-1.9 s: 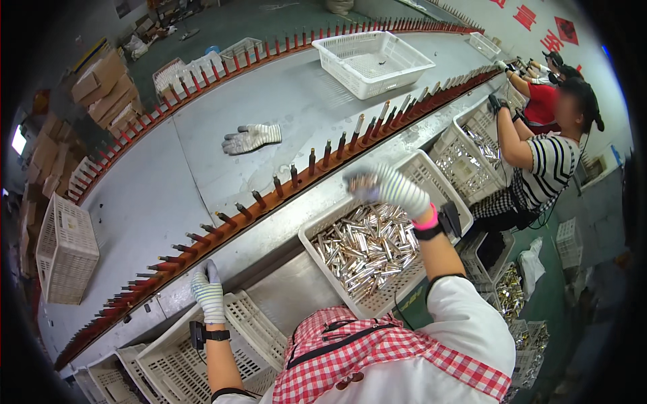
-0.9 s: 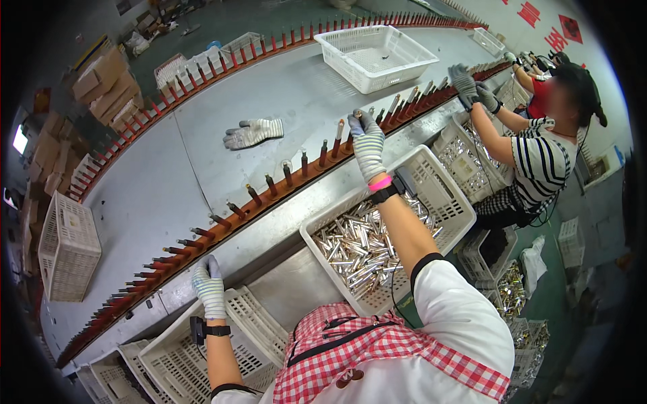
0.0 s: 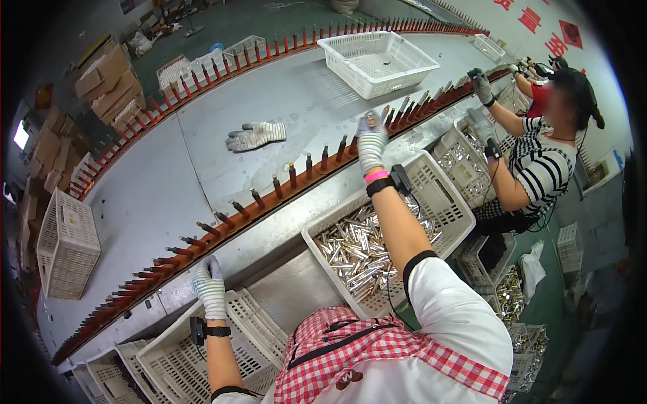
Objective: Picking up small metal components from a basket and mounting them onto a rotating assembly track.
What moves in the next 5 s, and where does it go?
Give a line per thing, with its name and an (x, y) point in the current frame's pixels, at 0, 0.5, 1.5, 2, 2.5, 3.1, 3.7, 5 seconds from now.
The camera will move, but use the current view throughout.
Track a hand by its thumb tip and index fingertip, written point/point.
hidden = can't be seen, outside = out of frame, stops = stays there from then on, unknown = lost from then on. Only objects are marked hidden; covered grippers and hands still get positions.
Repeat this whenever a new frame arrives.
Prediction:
left hand: (213, 258)/(211, 258) (214, 256)/(214, 256) (207, 264)/(207, 263) (209, 259)/(209, 260) (211, 258)/(211, 257) (201, 268)/(201, 267) (207, 259)/(207, 258) (198, 264)/(197, 264)
right hand: (362, 115)/(369, 111) (363, 118)/(369, 110) (355, 121)/(355, 116) (367, 119)/(373, 113) (370, 118)/(374, 113) (368, 120)/(370, 106) (363, 127)/(370, 118) (364, 112)/(368, 108)

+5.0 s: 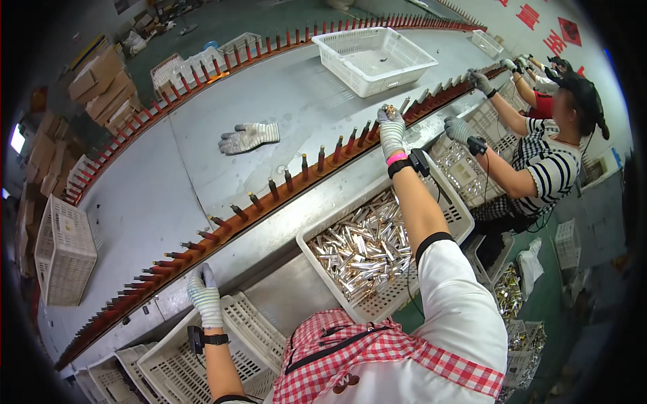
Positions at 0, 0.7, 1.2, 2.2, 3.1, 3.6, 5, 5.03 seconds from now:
bunch of shiny metal tubes: hidden hidden hidden (382, 108) (367, 109) (386, 104) hidden hidden
left hand: (205, 268)/(204, 267) (201, 268)/(201, 267) (201, 271)/(201, 269) (199, 274)/(199, 273) (199, 273)/(198, 272) (200, 274)/(200, 273) (225, 258)/(222, 254) (232, 249)/(228, 245)
right hand: (378, 108)/(381, 105) (369, 109)/(375, 102) (355, 239)/(346, 223) (379, 105)/(384, 98) (355, 106)/(361, 98) (374, 109)/(375, 93) (452, 185)/(457, 185) (453, 187)/(459, 186)

